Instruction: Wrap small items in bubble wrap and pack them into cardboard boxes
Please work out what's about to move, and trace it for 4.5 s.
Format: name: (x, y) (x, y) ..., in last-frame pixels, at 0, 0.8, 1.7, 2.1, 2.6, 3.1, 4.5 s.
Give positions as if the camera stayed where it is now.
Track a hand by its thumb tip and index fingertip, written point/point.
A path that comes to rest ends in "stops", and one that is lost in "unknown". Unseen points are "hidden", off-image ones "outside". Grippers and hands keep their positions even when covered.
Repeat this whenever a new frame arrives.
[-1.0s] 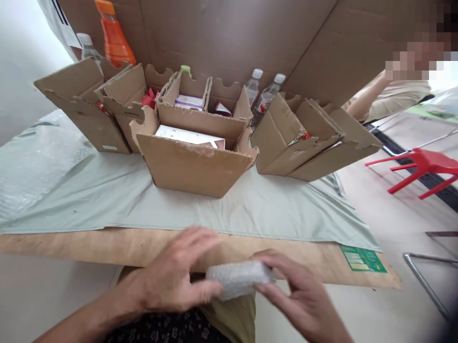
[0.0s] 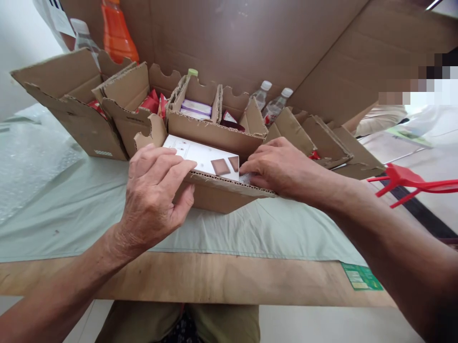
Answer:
small bubble wrap roll: (245, 178) (259, 187) (259, 187) hidden hidden hidden hidden
cardboard box with a white carton: (206, 174) (213, 183) (294, 217) (297, 208) (293, 189) (285, 173) (268, 145)
left hand: (189, 185)/(200, 166) (181, 222)/(168, 185) (242, 221)/(242, 182) (257, 220)/(246, 181) (266, 241)/(261, 200) (260, 229)/(252, 191) (249, 231)/(254, 200)
right hand: (249, 173)/(245, 180) (254, 216)/(249, 210) (305, 279)/(316, 260) (300, 260)/(307, 248) (276, 250)/(292, 232) (259, 241)/(275, 217) (276, 173)/(278, 181)

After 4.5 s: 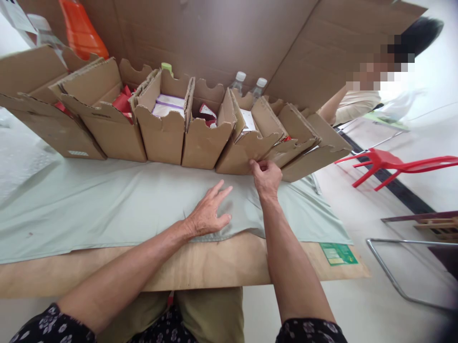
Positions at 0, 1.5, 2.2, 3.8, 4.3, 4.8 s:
cardboard box with dark red snack pouch: (208, 128) (208, 128) (214, 191) (181, 168) stops
bubble wrap sheet: hidden hidden hidden outside outside (79, 318)
left hand: (228, 217)/(233, 188) (171, 244)/(171, 218) (168, 233)/(157, 213) (23, 240)/(34, 227) outside (58, 315)/(82, 291)
right hand: (252, 160)/(255, 168) (342, 238)/(357, 216) (244, 233)/(245, 232) (214, 239)/(215, 212) (222, 255)/(219, 234) (138, 303)/(139, 263)

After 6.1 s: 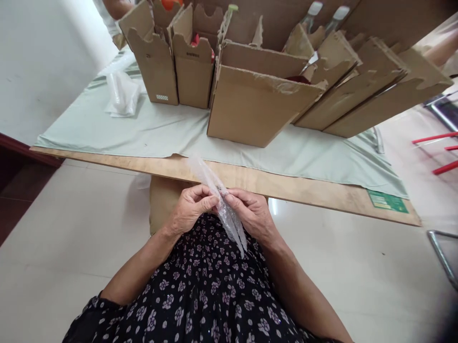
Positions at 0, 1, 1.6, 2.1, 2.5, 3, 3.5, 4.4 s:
bubble wrap sheet: (220, 202) (256, 164) (257, 169) (261, 161) (264, 165) (265, 171) (260, 158) (254, 148)
left hand: (220, 197)/(216, 201) (249, 188)/(249, 196) (250, 190)/(254, 185) (237, 181)/(245, 172) (231, 183)/(239, 178) (238, 161)/(246, 164) (235, 187)/(254, 168) (236, 174)/(238, 160)
right hand: (224, 195)/(216, 197) (287, 172)/(279, 163) (280, 183)/(280, 171) (277, 198)/(277, 183) (286, 196)/(282, 191) (255, 207)/(247, 202) (257, 193)/(248, 190) (255, 185)/(250, 177)

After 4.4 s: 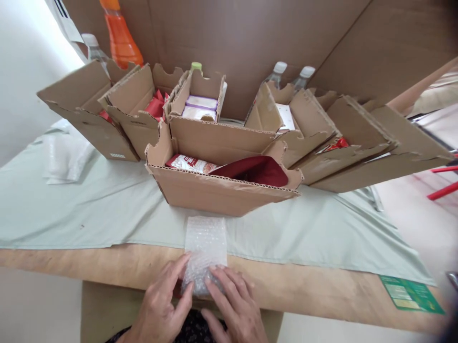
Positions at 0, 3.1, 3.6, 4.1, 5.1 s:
cardboard box with dark red snack pouch: (220, 174) (220, 174) (220, 174) (220, 174) (292, 239)
bubble wrap sheet: (205, 252) (225, 164) (223, 181) (295, 252) (295, 252)
right hand: (214, 303)/(207, 286) (241, 156)/(253, 165) (238, 181)/(267, 188) (290, 211)/(294, 183) unknown

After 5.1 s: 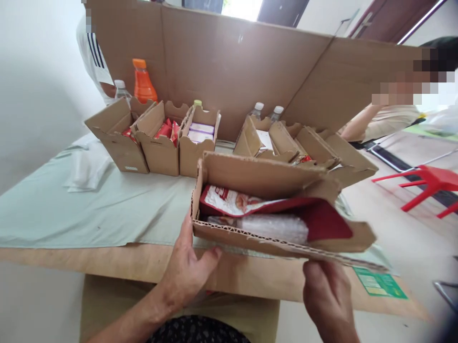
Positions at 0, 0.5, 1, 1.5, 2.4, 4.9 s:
cardboard box with dark red snack pouch: (268, 214) (258, 203) (245, 182) (236, 159) (235, 133) (235, 133)
cardboard box with purple-white packs: (198, 140) (198, 140) (198, 140) (198, 140) (198, 141) (202, 172)
long bubble wrap sheet: (87, 168) (87, 168) (87, 168) (87, 168) (87, 168) (139, 208)
left hand: (218, 239)/(205, 202) (217, 192)/(209, 172) (219, 202)/(217, 180) (211, 198)/(209, 184) (198, 188)/(192, 177) (102, 220)/(109, 215)

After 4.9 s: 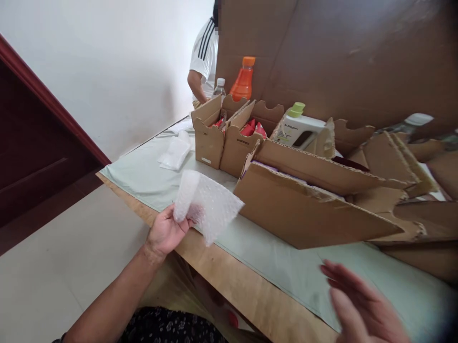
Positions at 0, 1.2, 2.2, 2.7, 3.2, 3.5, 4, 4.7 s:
long bubble wrap sheet: (206, 204) (331, 320) (284, 283) (283, 283) (299, 299) (287, 299) (247, 272) (243, 269)
left hand: (180, 203)/(188, 201) (223, 250)/(222, 244) (232, 279)/(247, 247) (218, 274)/(231, 251) (247, 301)/(256, 279) (268, 303)/(272, 274) (227, 250)/(228, 222) (217, 247)/(216, 227)
right hand: (322, 284)/(328, 259) outside (362, 328)/(385, 301) (387, 340)/(379, 320) (403, 341)/(416, 340) (347, 333)/(356, 294) (277, 286)/(269, 274) (276, 288)/(280, 286)

